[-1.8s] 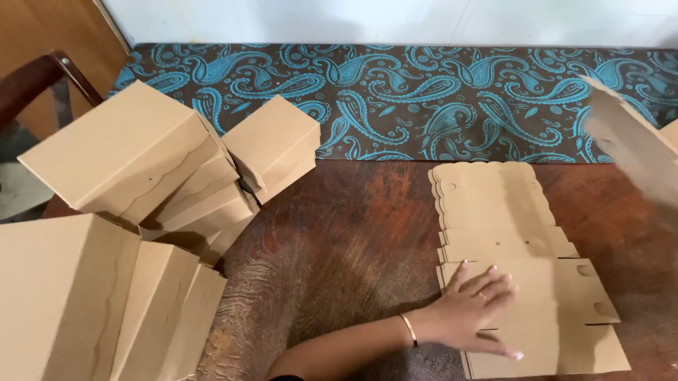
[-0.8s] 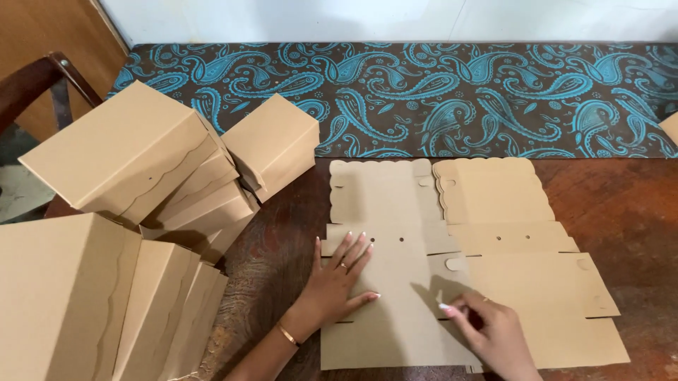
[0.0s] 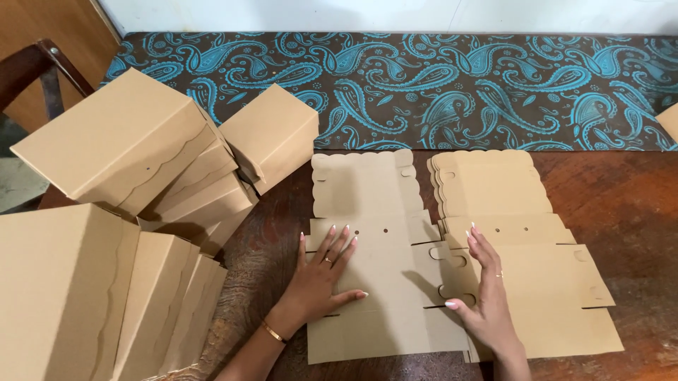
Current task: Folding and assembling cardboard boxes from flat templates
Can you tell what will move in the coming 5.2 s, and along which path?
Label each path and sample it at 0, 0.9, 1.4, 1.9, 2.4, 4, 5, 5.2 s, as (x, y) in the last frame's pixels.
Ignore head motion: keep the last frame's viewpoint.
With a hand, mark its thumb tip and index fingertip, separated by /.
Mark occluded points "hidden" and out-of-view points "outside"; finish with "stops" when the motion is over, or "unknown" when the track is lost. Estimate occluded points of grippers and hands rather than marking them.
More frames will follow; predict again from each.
left hand: (365, 294)/(356, 240) (378, 358)/(373, 265) (373, 356)/(375, 263) (372, 354)/(374, 263) (386, 352)/(385, 274) (394, 363)/(406, 315) (395, 338)/(412, 325) (391, 336)/(408, 327)
right hand: (447, 301)/(470, 239) (391, 317)/(401, 260) (391, 310)/(402, 254) (436, 278)/(441, 278) (445, 273)/(444, 276) (630, 300)/(629, 280) (443, 262)/(442, 231) (443, 261)/(444, 228)

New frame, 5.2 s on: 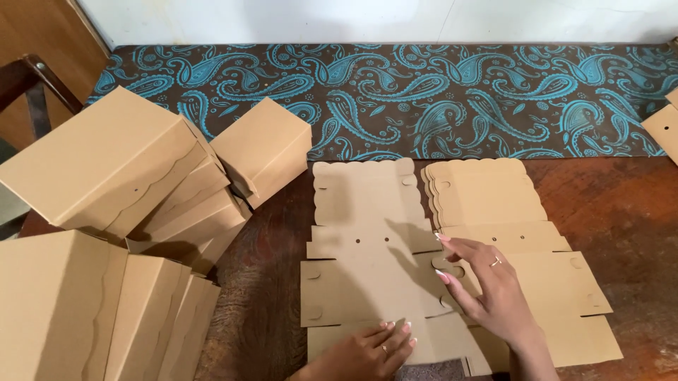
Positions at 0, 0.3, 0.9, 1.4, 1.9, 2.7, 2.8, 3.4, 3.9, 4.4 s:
scalloped cardboard box template: (375, 264) (370, 254) (366, 248) (365, 243) (365, 244) (361, 234) (364, 236) (363, 251) stops
left hand: (392, 352)/(409, 342) (388, 336)/(402, 331) (366, 301)/(364, 279) (370, 324)/(371, 283) (370, 313)/(372, 282) (321, 269)/(314, 251) (328, 272)/(315, 253) (311, 252)/(304, 245) (316, 255)/(302, 237) (356, 310)/(351, 256)
right hand: (443, 275)/(444, 241) (426, 314)/(420, 280) (403, 300)/(415, 290) (398, 289)/(410, 274) (396, 328)/(393, 274) (409, 285)/(405, 265) (413, 285)/(411, 257) (422, 255)/(428, 239) (415, 264)/(429, 233) (415, 266)/(427, 245)

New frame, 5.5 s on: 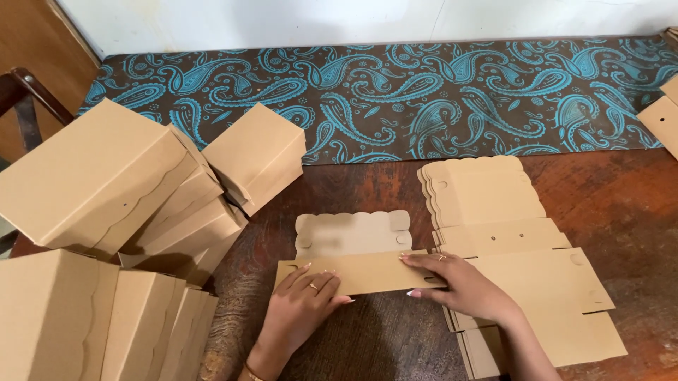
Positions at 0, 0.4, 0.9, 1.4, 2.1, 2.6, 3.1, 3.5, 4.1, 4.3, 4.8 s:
scalloped cardboard box template: (358, 259) (359, 252) (360, 252) (359, 261) (361, 265) (362, 266) (360, 267) (359, 263) (359, 262) (360, 261) (368, 282)
left hand: (351, 299)/(336, 282) (337, 284)/(326, 274) (335, 283)/(328, 275) (331, 277)/(327, 271) (332, 276)/(345, 252) (330, 281)/(348, 257) (331, 288)/(343, 258) (351, 300)/(331, 283) (348, 306)/(333, 258) (350, 303)/(335, 254) (352, 303)/(341, 270)
right hand: (412, 295)/(403, 260) (416, 283)/(407, 254) (416, 283)/(407, 255) (416, 280)/(407, 264) (420, 272)/(414, 270) (421, 271)/(414, 268) (419, 271)/(410, 257) (415, 296)/(405, 259) (420, 262)/(414, 244) (418, 268)/(414, 238) (447, 250)/(430, 242)

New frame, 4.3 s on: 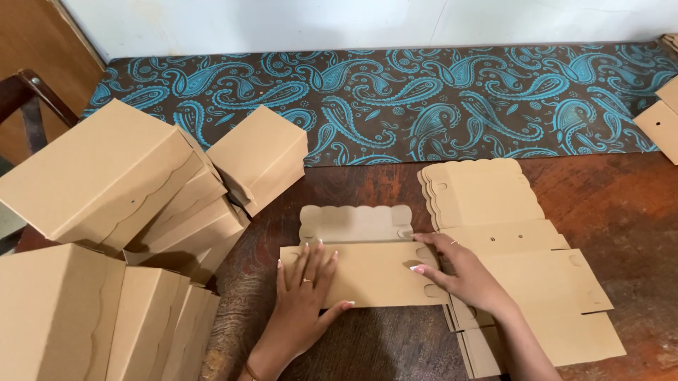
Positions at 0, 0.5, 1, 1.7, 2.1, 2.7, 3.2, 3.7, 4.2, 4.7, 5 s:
scalloped cardboard box template: (361, 261) (370, 282) (376, 275) (364, 315) (368, 315) (368, 318) (368, 320) (368, 320) (369, 318) (367, 314) (375, 320)
left hand: (351, 303)/(337, 255) (353, 302)/(343, 270) (344, 319)/(353, 318) (333, 279)/(281, 240) (343, 294)/(309, 237) (354, 303)/(320, 240) (307, 277)/(308, 243) (332, 269)/(319, 239) (309, 247)/(315, 232) (312, 267)/(303, 232) (334, 264)/(331, 257)
right hand: (418, 269)/(415, 239) (447, 250)/(430, 242) (434, 248)/(422, 240) (407, 263)/(412, 237) (401, 267)/(399, 229) (390, 271)/(383, 237) (391, 274)/(379, 242) (387, 268)/(377, 241) (404, 252)/(392, 231) (403, 255)/(392, 232) (398, 266)/(394, 247)

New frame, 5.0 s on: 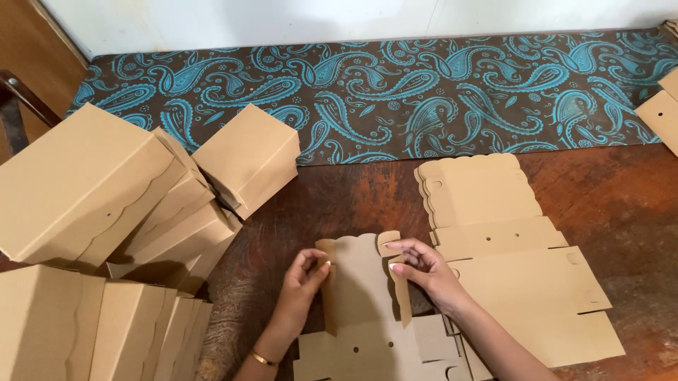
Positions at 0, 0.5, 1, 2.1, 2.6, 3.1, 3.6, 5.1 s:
scalloped cardboard box template: (370, 323) (373, 330) (372, 335) (361, 322) (360, 312) (365, 308) (369, 305) (368, 299)
left hand: (327, 266)/(324, 259) (339, 271)/(341, 251) (337, 268)/(315, 235) (334, 272)/(332, 249) (326, 277)/(322, 280) (301, 249)/(277, 227) (298, 256)/(312, 246) (342, 278)/(313, 233)
right hand: (394, 267)/(389, 248) (398, 259)/(392, 245) (398, 262)/(393, 255) (410, 249)/(397, 247) (401, 272)/(393, 256) (408, 253)/(395, 236) (408, 246)/(407, 232) (404, 230)/(407, 229)

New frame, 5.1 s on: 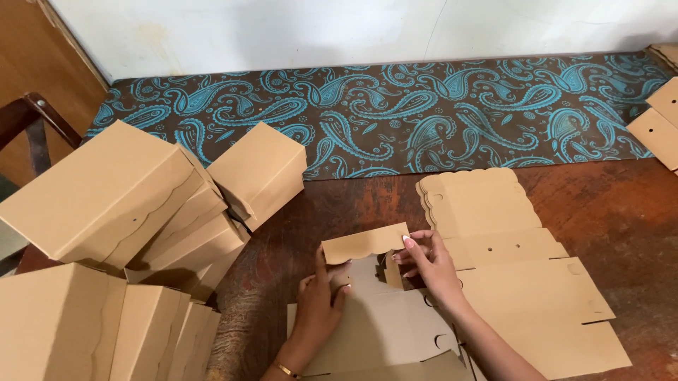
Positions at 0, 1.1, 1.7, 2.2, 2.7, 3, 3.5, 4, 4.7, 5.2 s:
scalloped cardboard box template: (373, 308) (372, 303) (375, 303) (367, 301) (368, 287) (375, 287) (381, 287) (389, 290) (378, 283) (367, 277)
left hand: (347, 288)/(320, 244) (348, 289)/(317, 245) (349, 288)/(317, 243) (329, 272)/(313, 243) (313, 266)/(284, 237) (311, 261)/(316, 247) (353, 292)/(350, 265) (359, 296)/(354, 269) (351, 285)/(336, 264) (337, 275)/(312, 241)
right hand: (407, 240)/(410, 240) (401, 229)/(374, 243) (403, 240)/(390, 235) (395, 261)/(390, 243) (404, 243)/(400, 224) (406, 238)/(401, 219) (406, 233)/(404, 209) (407, 232)/(403, 222) (397, 251)/(401, 233) (390, 267)/(390, 242)

